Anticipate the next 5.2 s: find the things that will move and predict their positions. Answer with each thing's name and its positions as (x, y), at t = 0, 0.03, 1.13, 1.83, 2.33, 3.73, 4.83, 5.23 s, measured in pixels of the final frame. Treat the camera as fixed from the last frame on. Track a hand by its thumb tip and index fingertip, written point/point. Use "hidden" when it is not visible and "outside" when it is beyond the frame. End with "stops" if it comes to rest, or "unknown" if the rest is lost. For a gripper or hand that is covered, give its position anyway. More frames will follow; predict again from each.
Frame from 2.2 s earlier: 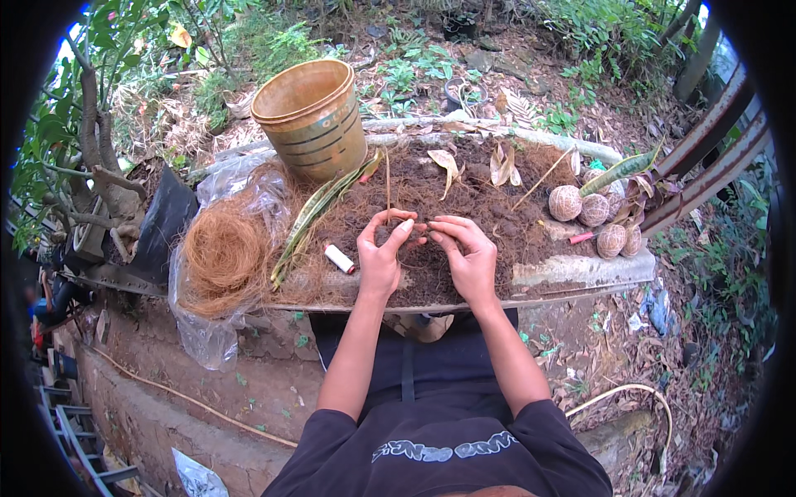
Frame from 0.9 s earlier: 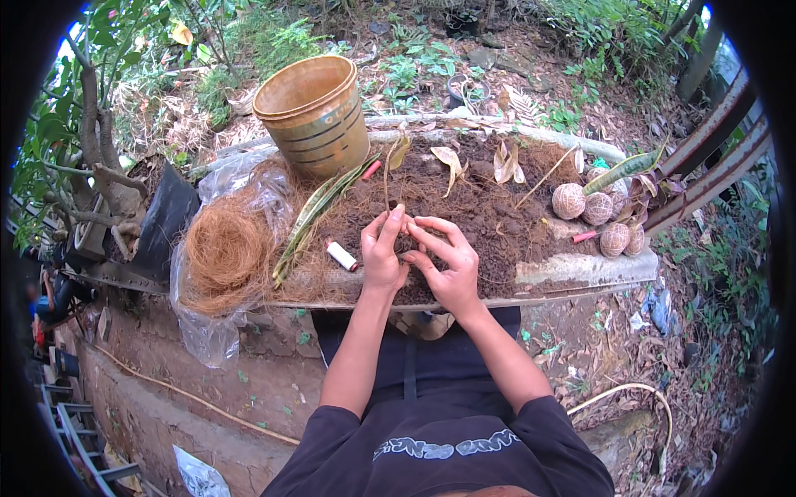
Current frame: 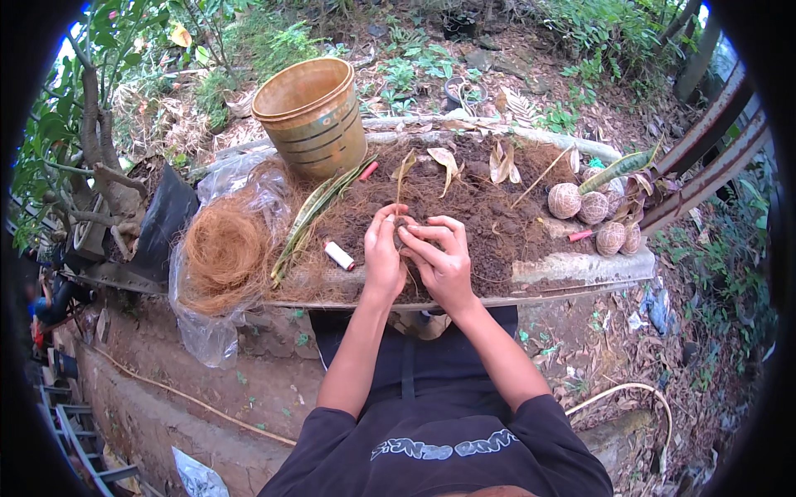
right hand: (408, 254)/(402, 233) (407, 254)/(401, 232) (412, 244)/(410, 218) (412, 252)/(397, 234) (415, 251)/(394, 241) (412, 257)/(409, 240) (405, 257)/(410, 232) (408, 252)/(413, 225)

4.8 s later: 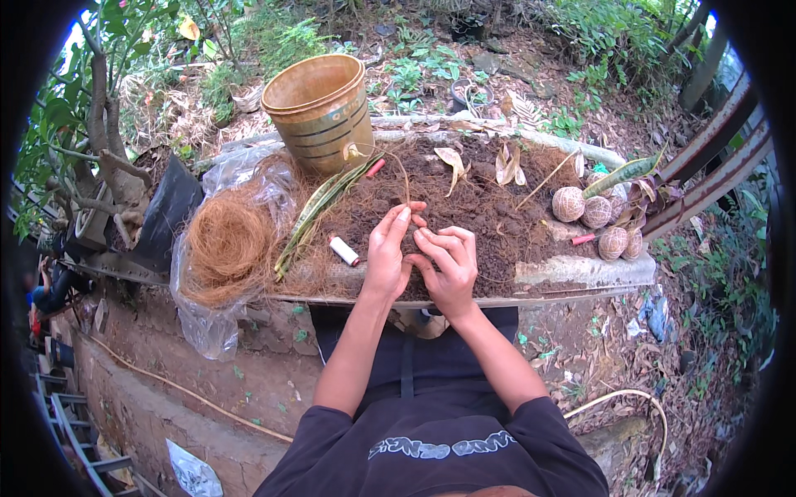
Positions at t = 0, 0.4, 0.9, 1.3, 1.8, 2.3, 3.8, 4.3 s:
soil ball with a thin-stemmed seedling: (409, 239) (409, 236) (402, 238) (386, 240) (398, 238) (405, 233) (415, 231) (408, 232)
left hand: (399, 209)/(417, 204) (402, 209)/(415, 202) (379, 204)/(409, 213) (380, 208)/(390, 225) (389, 217)/(405, 213) (389, 218)/(409, 201) (404, 219)/(420, 206) (415, 214)/(420, 219)
right hand: (409, 259)/(415, 234) (412, 254)/(418, 227) (411, 260)/(413, 228) (456, 250)/(458, 227) (476, 230)/(477, 213) (455, 215)/(457, 195) (426, 233)/(426, 215) (421, 233)/(419, 225)

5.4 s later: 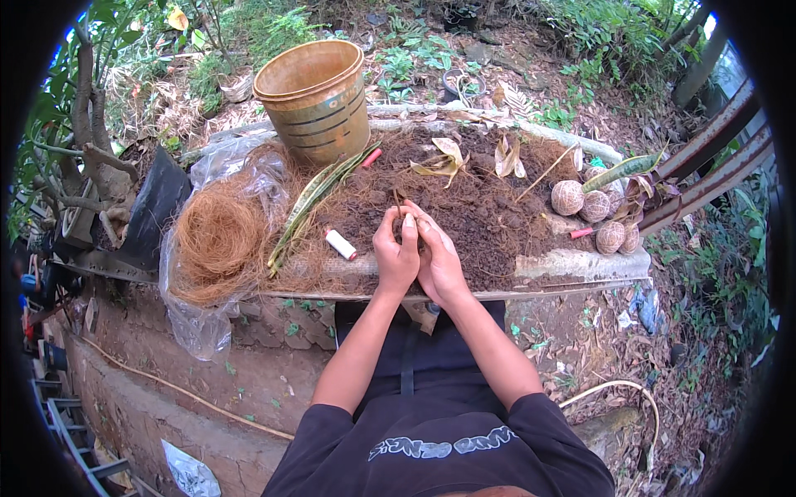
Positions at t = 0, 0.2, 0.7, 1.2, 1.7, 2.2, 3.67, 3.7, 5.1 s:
left hand: (412, 218)/(413, 216) (402, 218)/(408, 218) (412, 215)/(409, 206) (420, 224)/(424, 214) (402, 211)/(426, 210) (412, 215)/(427, 210) (412, 208)/(423, 211) (413, 210)/(423, 213) (409, 201)/(421, 201)
right hand: (421, 222)/(404, 205) (416, 219)/(400, 205) (419, 217)/(405, 198) (423, 223)/(410, 207) (432, 220)/(423, 197) (425, 218)/(422, 194) (423, 260)/(418, 234) (422, 260)/(418, 236) (425, 248)/(418, 236)

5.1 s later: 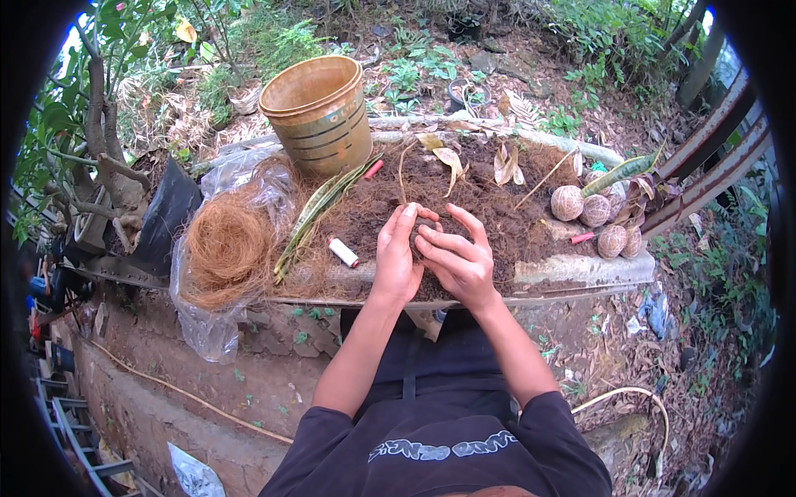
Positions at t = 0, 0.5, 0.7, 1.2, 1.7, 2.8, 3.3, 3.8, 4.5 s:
soil ball with a thin-stemmed seedling: (418, 239) (416, 236) (412, 229) (396, 237) (385, 233) (394, 237) (406, 231) (408, 233) (398, 235)
left hand: (407, 210)/(419, 210) (404, 208)/(418, 215) (389, 203)/(421, 198) (368, 202)/(406, 209) (398, 213)/(400, 220) (363, 210)/(401, 218) (393, 212)/(409, 210) (428, 230)/(415, 216) (408, 229)/(412, 221)
right hand: (423, 255)/(415, 244) (423, 255)/(420, 244) (417, 253)/(421, 228) (408, 261)/(405, 226) (454, 222)/(453, 203) (439, 205)/(435, 202) (416, 216)/(421, 206) (424, 218)/(424, 211) (436, 218)/(442, 202)

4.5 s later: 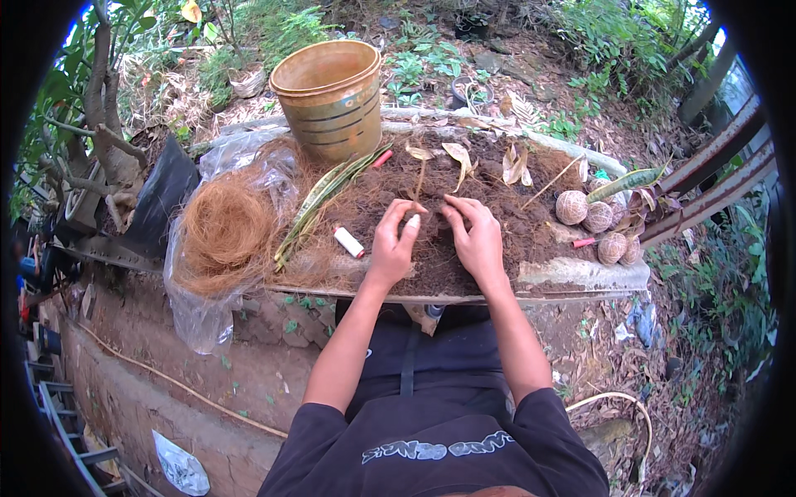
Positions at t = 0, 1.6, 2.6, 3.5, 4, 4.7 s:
soil ball with a thin-stemmed seedling: (407, 227) (428, 236) (427, 224) (420, 226) (422, 228) (422, 232)
left hand: (418, 221)/(421, 214) (415, 223)/(423, 206) (406, 188)/(437, 192) (401, 199)/(420, 197) (413, 202)/(424, 192) (409, 204)/(426, 203)
right hand: (446, 212)/(452, 197) (441, 217)/(434, 186) (417, 247)/(427, 208) (423, 249)/(430, 213) (424, 247)/(428, 217) (416, 253)/(419, 223)

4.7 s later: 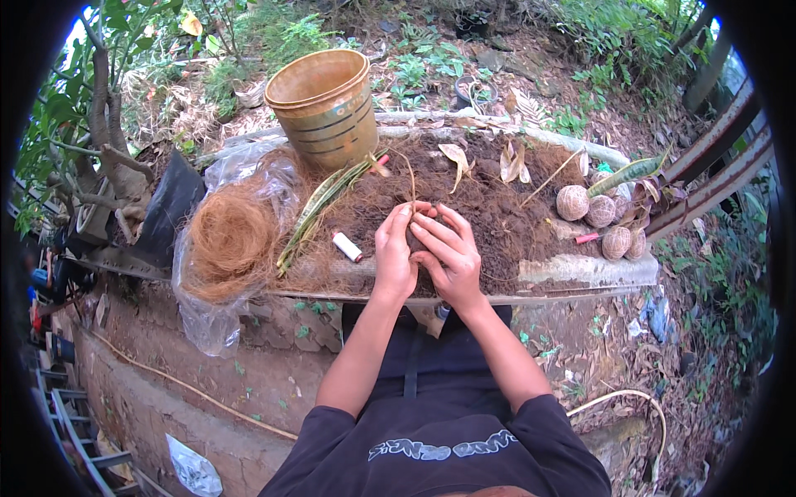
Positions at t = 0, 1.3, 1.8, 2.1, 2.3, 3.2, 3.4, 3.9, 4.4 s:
soil ball with a thin-stemmed seedling: (417, 235) (428, 227) (419, 224) (407, 231) (401, 232) (398, 230) (394, 229) (402, 228) (408, 230)
left hand: (403, 207)/(420, 206) (414, 219)/(423, 193) (404, 213)/(415, 190) (387, 214)/(411, 200) (378, 204)/(406, 204) (375, 205)/(395, 208) (370, 206)/(394, 206) (380, 205)/(406, 205) (393, 207)/(408, 205)
right hand: (412, 255)/(413, 226) (426, 224)/(435, 198) (423, 230)/(433, 193) (405, 245)/(417, 199) (406, 251)/(411, 202) (427, 249)/(426, 234) (426, 247)/(427, 231) (429, 219)/(428, 201) (418, 231)/(419, 213)

